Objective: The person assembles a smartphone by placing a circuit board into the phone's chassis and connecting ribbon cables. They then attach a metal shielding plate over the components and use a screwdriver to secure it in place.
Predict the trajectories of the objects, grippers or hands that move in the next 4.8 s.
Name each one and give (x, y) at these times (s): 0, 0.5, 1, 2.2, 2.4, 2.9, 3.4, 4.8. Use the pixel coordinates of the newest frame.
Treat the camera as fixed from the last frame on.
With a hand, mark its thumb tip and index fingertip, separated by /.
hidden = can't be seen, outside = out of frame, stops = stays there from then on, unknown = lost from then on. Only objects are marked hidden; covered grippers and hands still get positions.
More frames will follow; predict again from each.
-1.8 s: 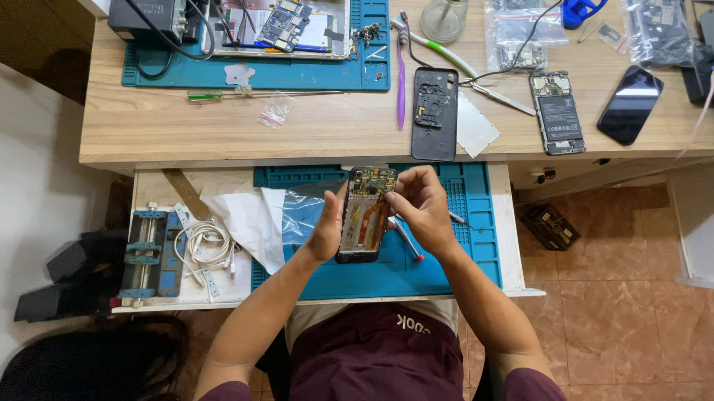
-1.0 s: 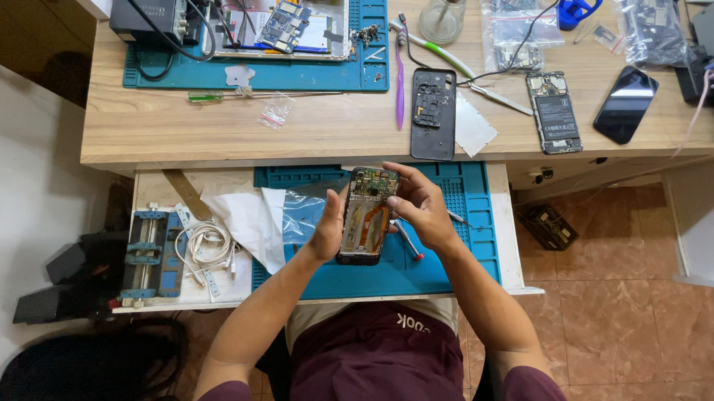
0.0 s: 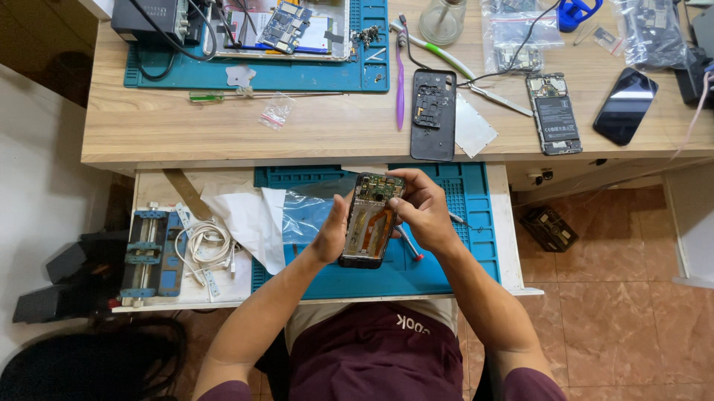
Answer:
open smartphone chassis with orange ribbon cables: (370, 221) (370, 221) (368, 220) (367, 241) (368, 241) (368, 242) (370, 227) (369, 213)
left hand: (334, 193)/(385, 176) (333, 193)/(387, 177) (333, 187)/(391, 180) (356, 192)/(362, 203) (357, 194)/(362, 207) (359, 197)/(362, 211) (347, 174)/(371, 197) (329, 180)/(385, 173)
right hand: (392, 202)/(389, 171) (391, 202)/(387, 168) (393, 193)/(385, 168) (378, 200)/(369, 194) (377, 202)/(369, 195) (374, 203)/(371, 204) (394, 182)/(387, 186) (393, 181)/(390, 161)

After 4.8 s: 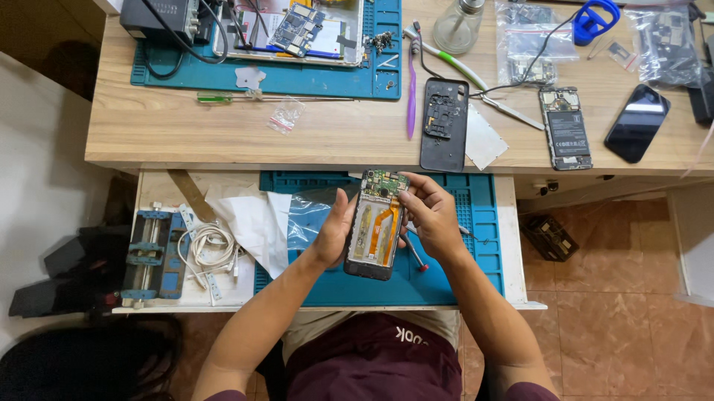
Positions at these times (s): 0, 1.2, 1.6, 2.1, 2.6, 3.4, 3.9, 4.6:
open smartphone chassis with orange ribbon cables: (376, 225) (379, 229) (376, 231) (373, 232) (381, 243) (392, 255) (391, 242) (385, 223)
left hand: (338, 192)/(394, 184) (358, 197)/(370, 195) (363, 201)/(369, 204) (362, 204)/(367, 208) (374, 215)/(378, 219) (377, 210)/(380, 217) (368, 202)/(371, 208) (346, 183)/(387, 191)
right hand: (402, 193)/(399, 172) (401, 198)/(399, 173) (397, 201)/(395, 174) (392, 201)/(389, 171) (390, 205)/(390, 176) (389, 212)/(389, 175) (407, 192)/(395, 171) (408, 190)/(407, 165)

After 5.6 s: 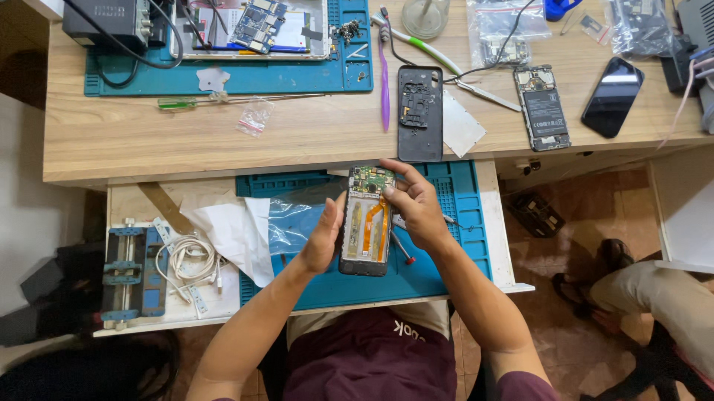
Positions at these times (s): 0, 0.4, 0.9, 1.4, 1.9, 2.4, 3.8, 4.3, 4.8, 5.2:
open smartphone chassis with orange ribbon cables: (367, 221) (357, 222) (358, 212) (364, 214) (363, 215) (362, 214) (340, 203) stops
small black shielding plate: (415, 105) (415, 105) (415, 105) (415, 105) (415, 105) (415, 105) (415, 105) (411, 105) (413, 98) (429, 82)
left hand: (335, 201)/(371, 181) (312, 199)/(363, 179) (322, 201)/(358, 176) (335, 209)/(363, 176) (336, 210)/(363, 176) (327, 204)/(359, 174) (287, 189)/(339, 163) (283, 187)/(337, 161) (285, 188)/(337, 162) (287, 188)/(341, 165)
right hand: (387, 190)/(382, 157) (385, 198)/(382, 158) (373, 214)/(386, 153) (378, 206)/(387, 154) (379, 204)/(384, 155) (380, 197)/(385, 154) (427, 130)/(423, 117) (409, 127)/(406, 88) (409, 105)/(410, 97) (444, 92)/(439, 89)

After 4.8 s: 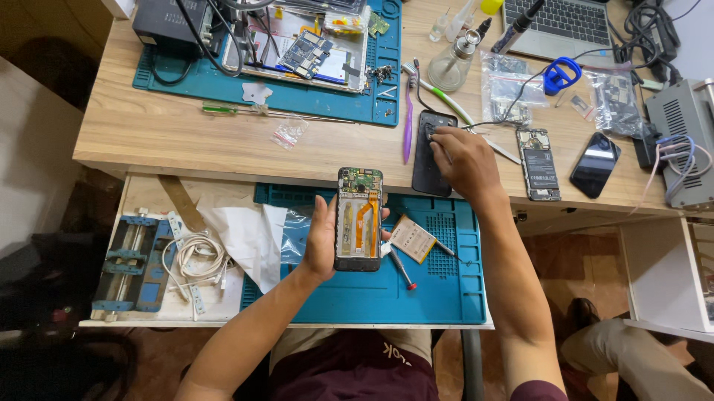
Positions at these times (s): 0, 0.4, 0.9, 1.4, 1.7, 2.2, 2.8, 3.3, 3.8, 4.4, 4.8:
open smartphone chassis with orange ribbon cables: (358, 219) (360, 220) (371, 235) (376, 240) (375, 240) (375, 241) (373, 244) (374, 244) stops
small black shielding plate: (434, 138) (457, 126) (403, 188) (398, 193) (387, 202) (384, 206) (382, 210) (381, 211) (379, 211) (384, 220) (384, 226)
left hand: (317, 198)/(362, 183) (319, 198)/(366, 186) (335, 203)/(375, 194) (371, 216)/(385, 198) (377, 232)/(385, 203) (360, 217)/(383, 199) (360, 217)/(381, 210) (361, 217)/(382, 207) (357, 219)/(378, 212) (364, 224)/(385, 224) (358, 215)/(380, 222)
right hand: (430, 143)/(431, 137) (469, 136)/(465, 133) (430, 194)/(427, 184) (424, 200)/(422, 191) (413, 206)/(411, 195) (409, 209)/(406, 198) (406, 208)/(403, 198) (405, 211)/(400, 194) (405, 213)/(398, 192) (400, 214)/(391, 210) (397, 220)/(389, 215)

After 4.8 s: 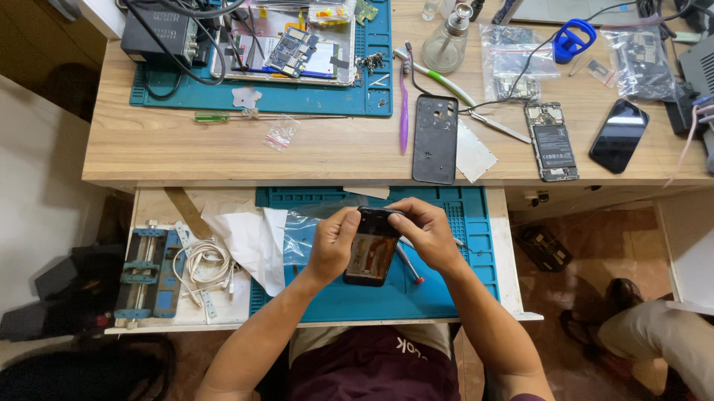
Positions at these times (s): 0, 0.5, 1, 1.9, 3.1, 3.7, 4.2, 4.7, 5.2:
open smartphone chassis with orange ribbon cables: (373, 246) (374, 251) (367, 250) (367, 257) (363, 257) (370, 254) (370, 255) (370, 253) (373, 247)
small black shielding plate: (379, 222) (381, 228) (372, 218) (376, 224) (372, 220) (376, 216) (376, 215) (373, 213) (368, 208)
left hand: (352, 213)/(375, 218) (355, 218)/(374, 228) (344, 205)/(361, 228) (349, 207)/(367, 232) (348, 205)/(367, 228) (352, 203)/(367, 223) (366, 220)/(375, 215) (363, 219)/(368, 217) (358, 213)/(363, 212)
right hand: (392, 214)/(384, 210) (391, 217)/(383, 220) (383, 223)/(385, 227) (391, 211)/(387, 224) (391, 211)/(391, 234) (382, 223)/(382, 220) (381, 223)/(380, 221) (382, 221)/(374, 206) (384, 221)/(384, 187)

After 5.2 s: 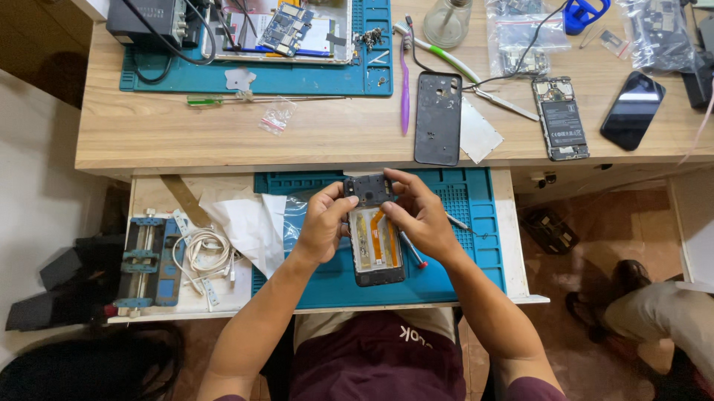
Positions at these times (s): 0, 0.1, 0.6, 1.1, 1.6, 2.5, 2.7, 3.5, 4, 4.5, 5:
open smartphone chassis with orange ribbon cables: (374, 229) (373, 226) (370, 210) (371, 210) (372, 212) (373, 219) (377, 224) (370, 223) (364, 222) (372, 232) (373, 235)
small black shielding plate: (368, 189) (367, 186) (353, 174) (354, 177) (354, 179) (361, 180) (365, 182) (361, 184) (359, 184) (377, 195) (376, 200)
left hand: (358, 195)/(363, 194) (357, 194)/(362, 192) (347, 185)/(351, 178) (347, 186)/(354, 178) (350, 190)/(356, 160) (349, 178)/(368, 158) (353, 180)/(373, 158) (336, 177)/(369, 158) (329, 176)/(368, 156) (355, 190)/(383, 190) (370, 202)/(382, 200)
right hand: (384, 202)/(384, 167) (382, 204)/(382, 169) (382, 203)/(378, 176) (379, 206)/(375, 184) (377, 201)/(372, 192) (369, 201)/(364, 195) (366, 205)/(361, 204) (369, 210)/(368, 213) (387, 199)/(380, 189) (387, 196)/(384, 192) (392, 193)/(386, 201)

